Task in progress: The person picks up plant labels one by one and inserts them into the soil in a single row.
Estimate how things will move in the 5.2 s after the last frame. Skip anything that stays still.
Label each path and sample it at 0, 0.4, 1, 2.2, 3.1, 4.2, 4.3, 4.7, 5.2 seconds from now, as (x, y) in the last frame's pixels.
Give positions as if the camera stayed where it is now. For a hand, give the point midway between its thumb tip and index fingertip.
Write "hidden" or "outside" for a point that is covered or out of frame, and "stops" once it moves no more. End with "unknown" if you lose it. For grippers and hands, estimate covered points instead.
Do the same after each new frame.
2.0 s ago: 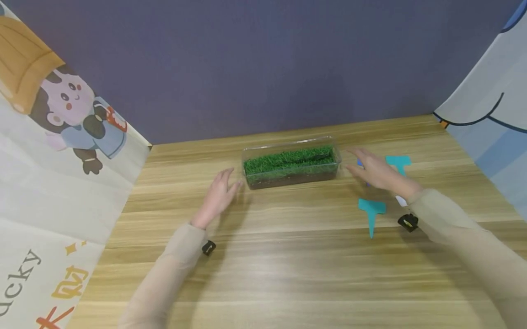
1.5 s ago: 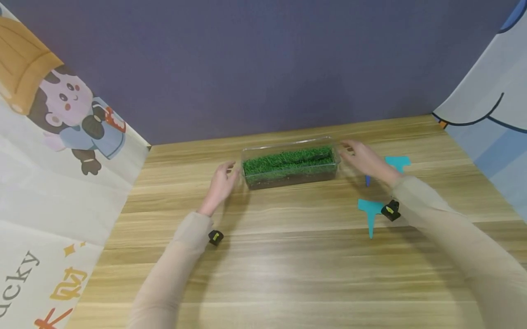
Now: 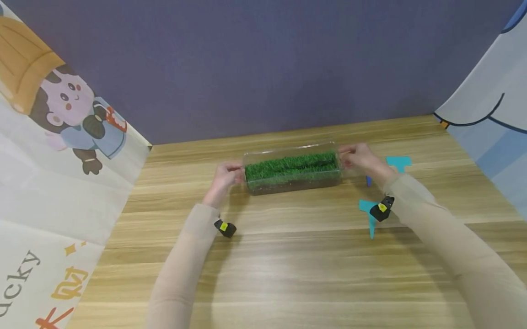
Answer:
clear planter box with grass: (292, 170) (295, 175) (296, 182) (298, 197) stops
left hand: (245, 168) (245, 174) (245, 181) (245, 195) stops
right hand: (344, 153) (348, 159) (352, 168) (355, 185) (355, 185) (365, 165) stops

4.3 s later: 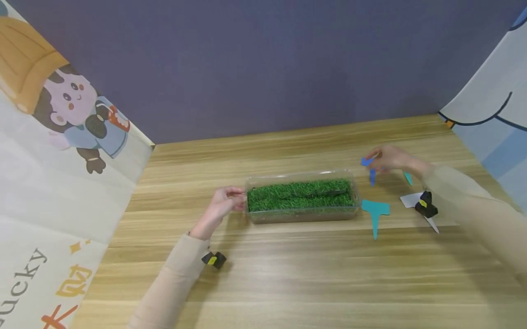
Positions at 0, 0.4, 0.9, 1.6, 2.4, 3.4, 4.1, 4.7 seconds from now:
blue T-shaped plant label: (371, 166) (371, 166) (371, 166) (368, 166) (368, 173) (370, 171) (361, 154) (348, 139)
right hand: (370, 163) (371, 160) (372, 162) (374, 165) (376, 169) (378, 156) (370, 137) (350, 131)

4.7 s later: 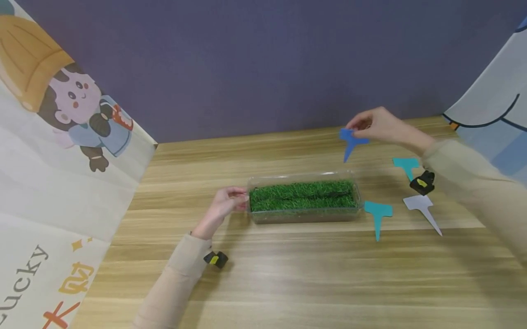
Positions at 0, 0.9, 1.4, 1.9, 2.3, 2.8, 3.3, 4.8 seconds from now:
blue T-shaped plant label: (352, 142) (311, 151) (288, 161) (272, 173) (265, 179) (262, 186) (261, 189) (260, 193)
right hand: (354, 132) (311, 144) (289, 155) (272, 168) (264, 176) (259, 183) (258, 186) (258, 190)

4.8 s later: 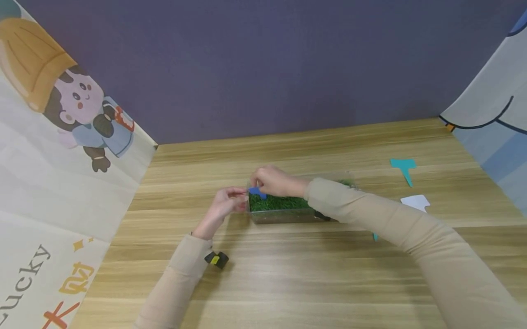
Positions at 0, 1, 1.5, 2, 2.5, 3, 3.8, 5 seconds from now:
right hand: (259, 190) (270, 176) (292, 171) (311, 166) (333, 167) (354, 172) (375, 193) (373, 209)

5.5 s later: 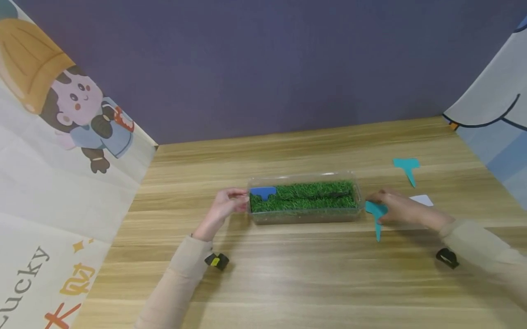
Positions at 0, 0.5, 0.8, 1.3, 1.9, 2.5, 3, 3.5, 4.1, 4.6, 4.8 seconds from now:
teal T-shaped plant label: (378, 214) (378, 213) (379, 213) (381, 211) (384, 209) (385, 201) (385, 190) (385, 180) (371, 173) (350, 171) (342, 171)
right hand: (375, 213) (377, 213) (379, 214) (382, 209) (387, 196) (388, 189) (389, 178) (389, 168) (373, 163) (351, 163) (342, 163)

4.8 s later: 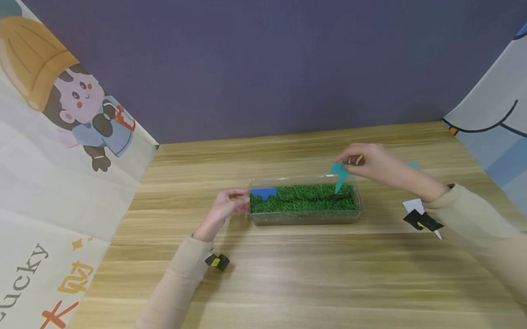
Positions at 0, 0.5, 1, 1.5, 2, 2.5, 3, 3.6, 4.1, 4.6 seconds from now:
teal T-shaped plant label: (343, 174) (318, 176) (304, 179) (295, 183) (291, 187) (289, 189) stops
right hand: (343, 165) (318, 169) (302, 174) (293, 178) (288, 182) (287, 184) stops

